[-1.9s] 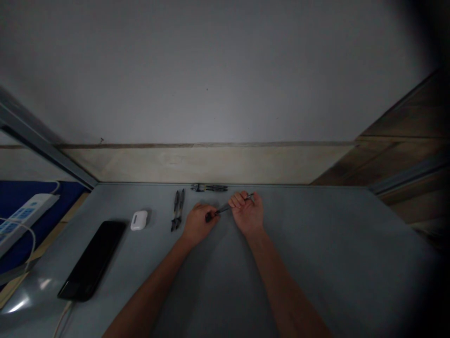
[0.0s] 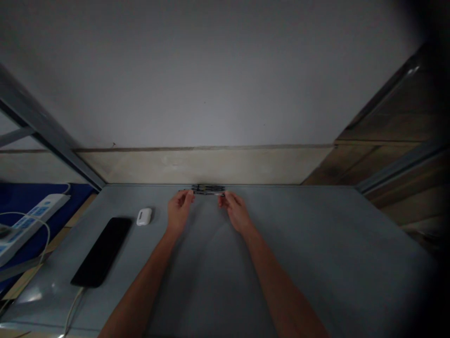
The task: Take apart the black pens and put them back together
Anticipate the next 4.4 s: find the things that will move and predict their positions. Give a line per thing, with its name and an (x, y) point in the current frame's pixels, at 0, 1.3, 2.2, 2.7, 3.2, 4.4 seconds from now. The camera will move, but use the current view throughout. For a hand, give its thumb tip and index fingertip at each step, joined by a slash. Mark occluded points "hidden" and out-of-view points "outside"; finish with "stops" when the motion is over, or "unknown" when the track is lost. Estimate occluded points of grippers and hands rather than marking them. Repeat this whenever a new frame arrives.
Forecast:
black pen: (205, 192) (172, 205) (172, 207) (173, 208) hidden (173, 208)
black pen: (209, 189) (209, 189) (209, 189) (209, 189) (209, 189) (206, 201)
left hand: (192, 191)/(194, 194) (174, 197)/(170, 201) (174, 199)/(171, 203) (174, 197)/(170, 202) (182, 193)/(182, 194) (204, 206)/(206, 201)
right hand: (227, 191)/(222, 197) (214, 199)/(211, 208) (213, 199)/(210, 208) (215, 198)/(212, 202) (215, 200)/(213, 193) (211, 205)/(206, 200)

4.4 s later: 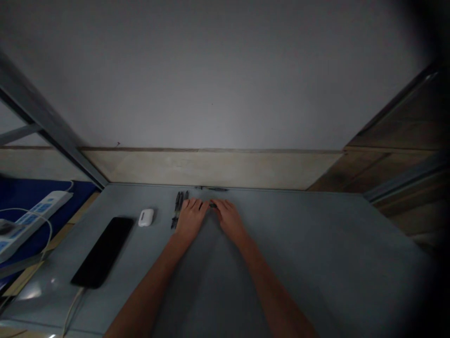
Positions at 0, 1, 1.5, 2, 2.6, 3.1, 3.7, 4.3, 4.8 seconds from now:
black pen: (210, 204) (211, 207) (212, 208) (212, 207) (213, 208) (214, 208) (210, 207) (201, 209) (207, 214)
left hand: (207, 209)/(209, 204) (209, 208)/(208, 211) (214, 212)/(212, 210) (212, 211)/(212, 209) (214, 212)/(213, 211) (214, 211)/(211, 211) (212, 209)/(210, 211) (209, 204)/(208, 209) (214, 209)/(209, 215)
right hand: (215, 208)/(209, 203) (218, 210)/(217, 206) (220, 208)/(217, 203) (218, 209)/(216, 204) (220, 205)/(217, 203) (223, 205)/(220, 201) (239, 197)/(239, 189) (240, 200)/(240, 200) (242, 198)/(240, 195)

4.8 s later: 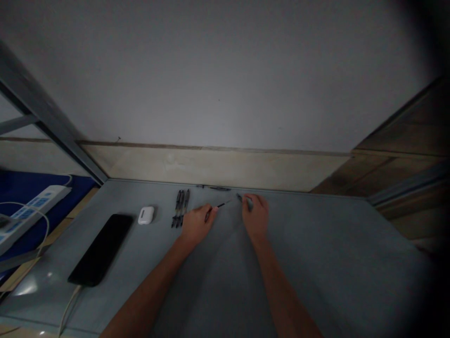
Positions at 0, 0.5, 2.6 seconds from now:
right hand: (245, 198)/(243, 195) (231, 201)/(233, 216) (229, 202)/(230, 211)

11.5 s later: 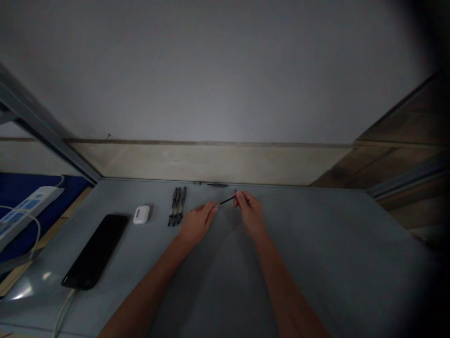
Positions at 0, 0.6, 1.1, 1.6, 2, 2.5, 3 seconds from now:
black pen: (210, 211) (208, 211) (198, 205) (203, 208) (210, 213) (209, 213) (212, 211)
thin pen ink refill: (225, 201) (218, 205) (205, 192) (214, 200) (220, 207) (220, 207) hidden
left hand: (216, 210)/(216, 209) (215, 211)/(215, 211) (205, 197)/(208, 206) (213, 202)/(214, 212) (218, 209)/(221, 218) stops
right hand: (239, 192)/(234, 199) (227, 198)/(222, 200) (237, 196)/(235, 195) (244, 190)/(238, 192) (242, 190)/(237, 192) (240, 191)/(235, 192) (232, 193)/(228, 195)

